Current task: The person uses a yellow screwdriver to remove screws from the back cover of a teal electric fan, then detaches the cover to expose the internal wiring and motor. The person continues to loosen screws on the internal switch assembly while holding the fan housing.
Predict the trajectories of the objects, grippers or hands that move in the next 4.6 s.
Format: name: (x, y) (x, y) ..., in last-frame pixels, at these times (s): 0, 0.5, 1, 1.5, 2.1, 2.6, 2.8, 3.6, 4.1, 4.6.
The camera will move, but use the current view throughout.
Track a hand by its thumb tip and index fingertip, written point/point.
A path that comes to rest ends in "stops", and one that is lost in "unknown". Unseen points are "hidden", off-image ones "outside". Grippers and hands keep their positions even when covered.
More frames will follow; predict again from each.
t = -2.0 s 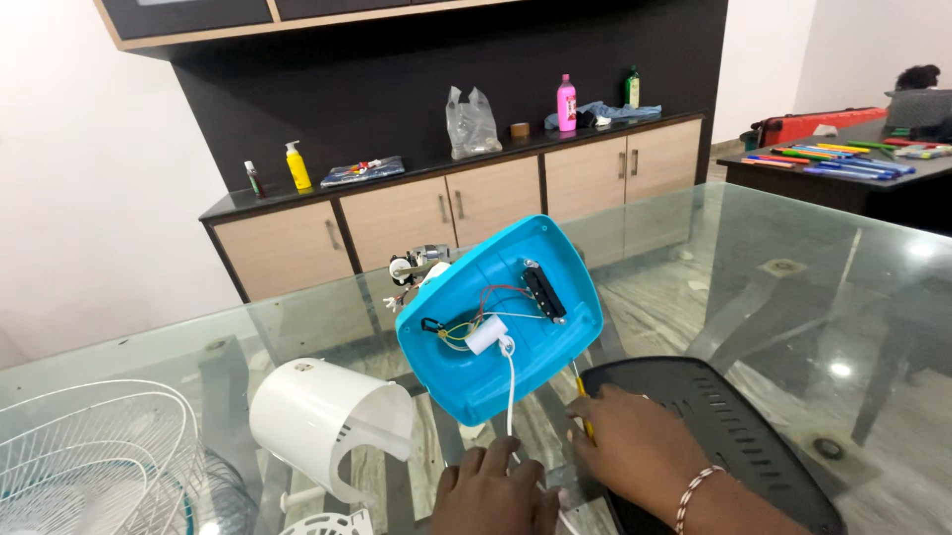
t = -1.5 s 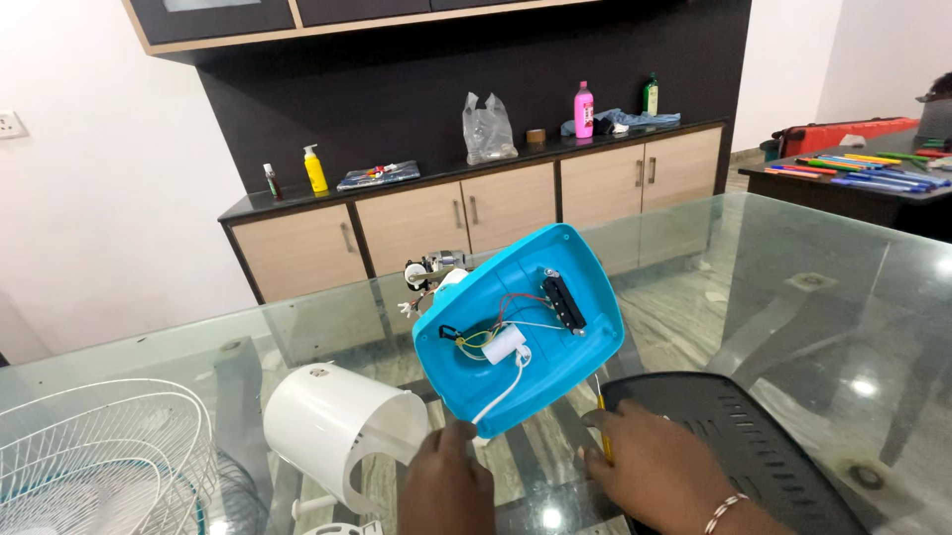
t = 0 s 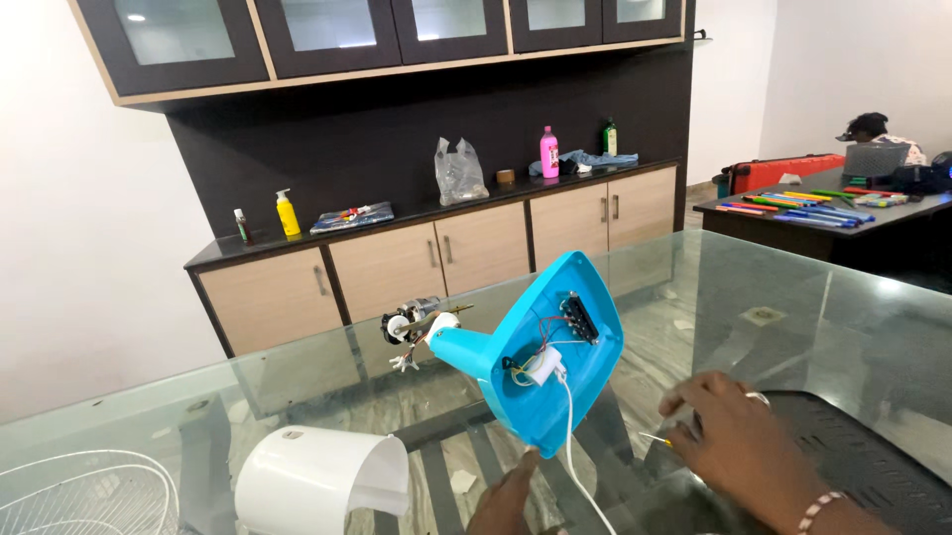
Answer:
teal electric fan body: (528, 351) (552, 325) (553, 328) (589, 336) (576, 384) (604, 379) (599, 395) (621, 399) (614, 424) (637, 436)
yellow screwdriver: (668, 443) hidden hidden hidden hidden hidden (717, 503) stops
left hand: (549, 519)/(524, 445) (568, 529)/(547, 475) (553, 523)/(531, 473) (548, 514)/(507, 445) (535, 515)/(487, 442) (532, 512)/(483, 440) (530, 509)/(477, 439) (525, 516)/(475, 447) (512, 508)/(483, 456) (507, 517)/(470, 454)
right hand: (665, 432)/(664, 406) (456, 396)/(451, 348) (493, 391)/(500, 381) (524, 416)/(529, 403) (568, 436)/(568, 419) (569, 433)/(564, 406) (506, 437)/(507, 396) (554, 433)/(533, 379) (518, 464)/(523, 415) (558, 483)/(543, 425)

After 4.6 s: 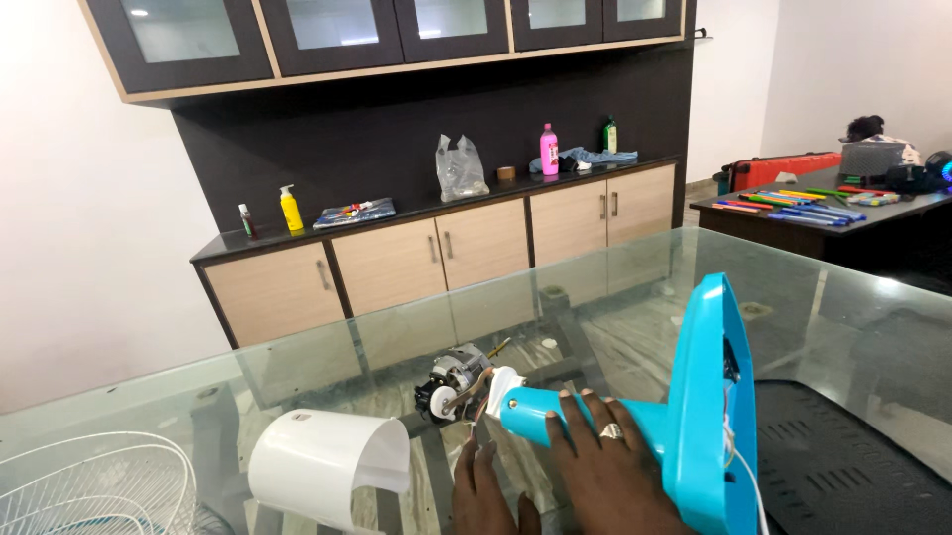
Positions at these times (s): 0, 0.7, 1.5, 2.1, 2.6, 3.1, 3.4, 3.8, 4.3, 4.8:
teal electric fan body: (647, 424) (696, 398) (691, 389) (676, 395) (670, 405) (629, 415) (628, 411) (577, 422) (600, 413) (594, 438)
left hand: (519, 499)/(483, 439) (515, 497)/(506, 458) (513, 492)/(488, 456) (504, 487)/(478, 452) (505, 475)/(471, 435) (534, 463)/(488, 420) (559, 477)/(509, 420) (621, 530)/(547, 435) (635, 417)/(566, 369) (622, 406)/(574, 384)
right hand: (570, 467)/(556, 412) (627, 437)/(605, 400) (553, 411)/(557, 356) (580, 440)/(570, 387) (558, 428)/(565, 372) (497, 386)/(535, 317) (505, 367)/(548, 318) (504, 344)/(574, 326) (531, 366)/(599, 327) (776, 454)/(770, 429)

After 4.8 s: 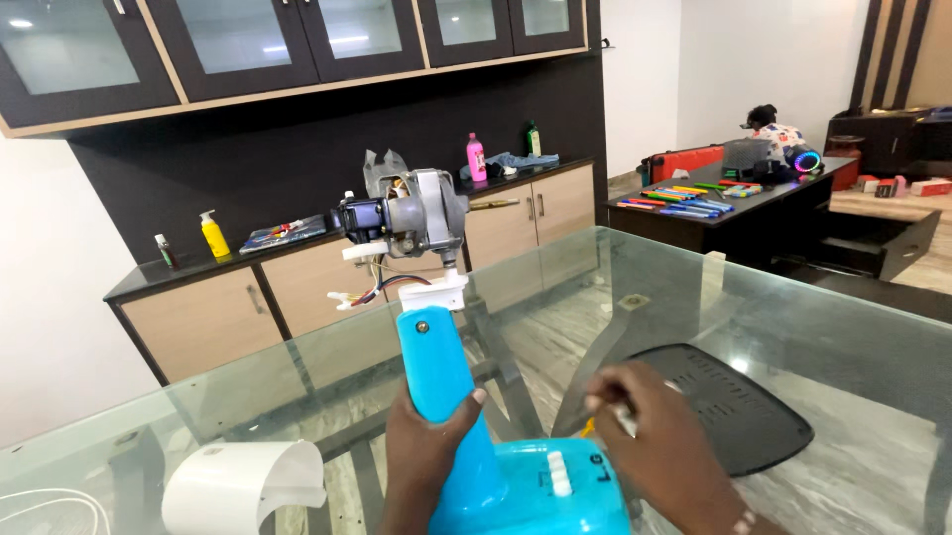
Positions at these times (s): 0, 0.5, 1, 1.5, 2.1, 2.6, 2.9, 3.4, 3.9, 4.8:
teal electric fan body: (461, 424) (451, 426) (446, 442) (444, 415) (498, 409) (455, 430) (402, 478) (389, 478) (406, 440) (481, 412)
left hand: (479, 395)/(450, 381) (444, 372)/(447, 385) (428, 393)/(442, 410) (476, 392)/(399, 393) (507, 364)/(486, 339) (449, 410)/(439, 331) (362, 464)/(386, 354) (291, 445)/(354, 328) (317, 382)/(360, 322) (450, 342)/(470, 327)
right hand: (598, 421)/(598, 402) outside outside outside/(646, 526) (664, 502)/(655, 471) (548, 489)/(521, 448) (571, 505)/(549, 501) (572, 463)/(548, 450) (615, 442)/(602, 444) (629, 449)/(592, 430)

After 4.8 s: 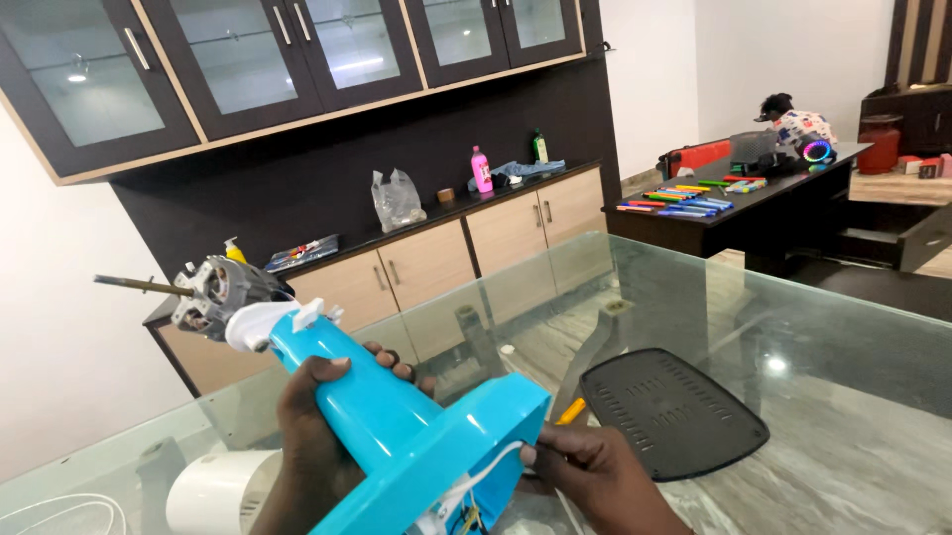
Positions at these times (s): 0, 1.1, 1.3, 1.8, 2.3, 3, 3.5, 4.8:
teal electric fan body: (387, 424) (457, 416) (460, 417) (453, 436) (447, 435) (448, 456) (449, 478) (379, 481)
yellow screwdriver: (571, 413) (571, 413) (571, 413) (571, 413) (571, 413) (571, 413) (571, 413) (559, 387)
left hand: (341, 366)/(374, 350) (428, 374)/(456, 366) (428, 375)/(454, 370) (427, 381)/(456, 378) (426, 385)/(453, 380) (427, 399)/(449, 414) (323, 472)/(380, 456) outside/(304, 508)
right hand: (534, 450)/(508, 434) (579, 440)/(565, 437) (572, 437)/(560, 436) (562, 439)/(548, 430) (553, 431)/(540, 428) (548, 431)/(533, 433) (549, 428)/(538, 438) (545, 403)/(551, 379)

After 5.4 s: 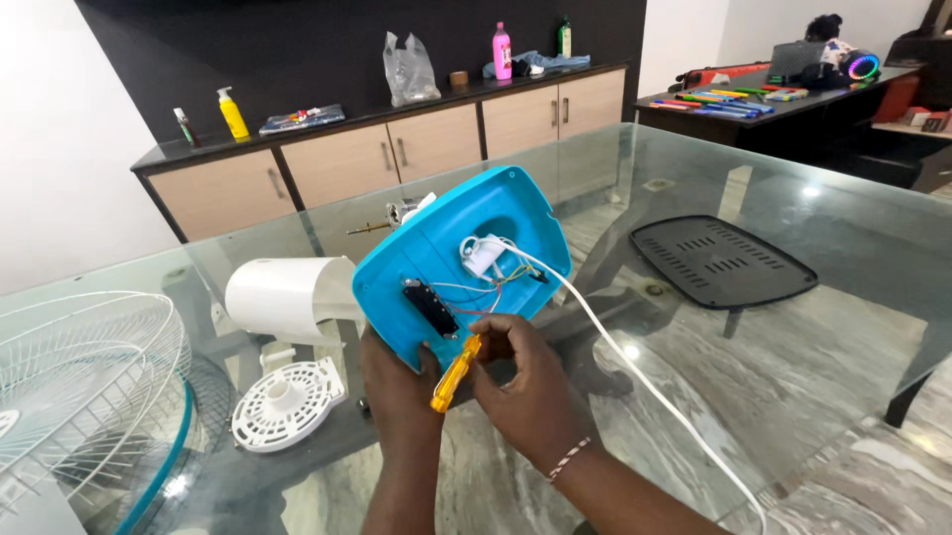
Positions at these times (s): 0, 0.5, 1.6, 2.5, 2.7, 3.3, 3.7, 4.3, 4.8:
yellow screwdriver: (460, 367) (511, 338) (485, 318) (479, 360) stops
left hand: (424, 345)/(388, 320) (427, 345)/(391, 330) (439, 353)/(412, 346) (449, 345)/(420, 336) (447, 347)/(421, 344) stops
right hand: (466, 368)/(477, 328) (494, 335)/(491, 307) (486, 342)/(487, 306) (489, 369)/(474, 349) (492, 365)/(475, 351) (493, 365)/(474, 358) (493, 365)/(474, 368) (493, 363)/(484, 381) (490, 365)/(483, 347)

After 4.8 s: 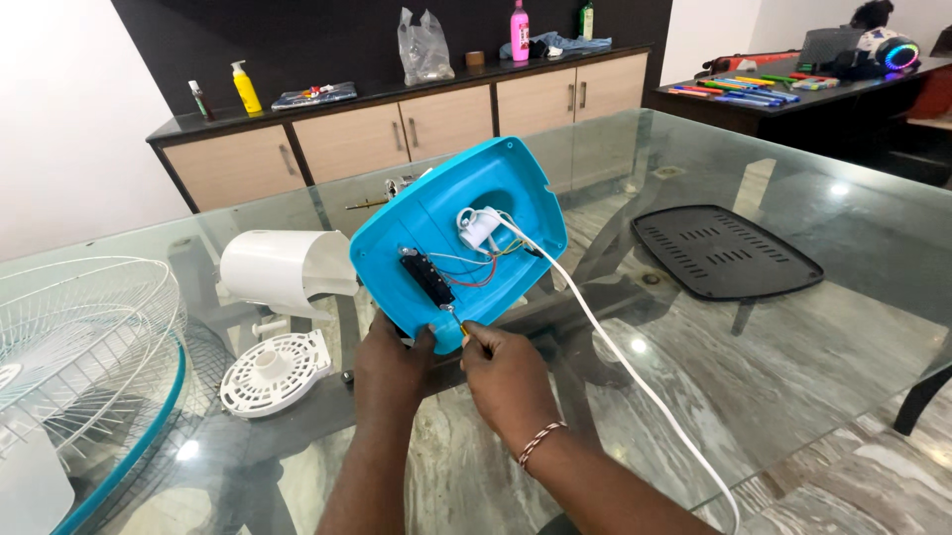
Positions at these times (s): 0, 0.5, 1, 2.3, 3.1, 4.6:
right hand: (468, 341)/(464, 324) (487, 366)/(473, 318) (469, 351)/(461, 327) (485, 351)/(466, 314) (465, 335)/(458, 346) (468, 348)/(461, 341)

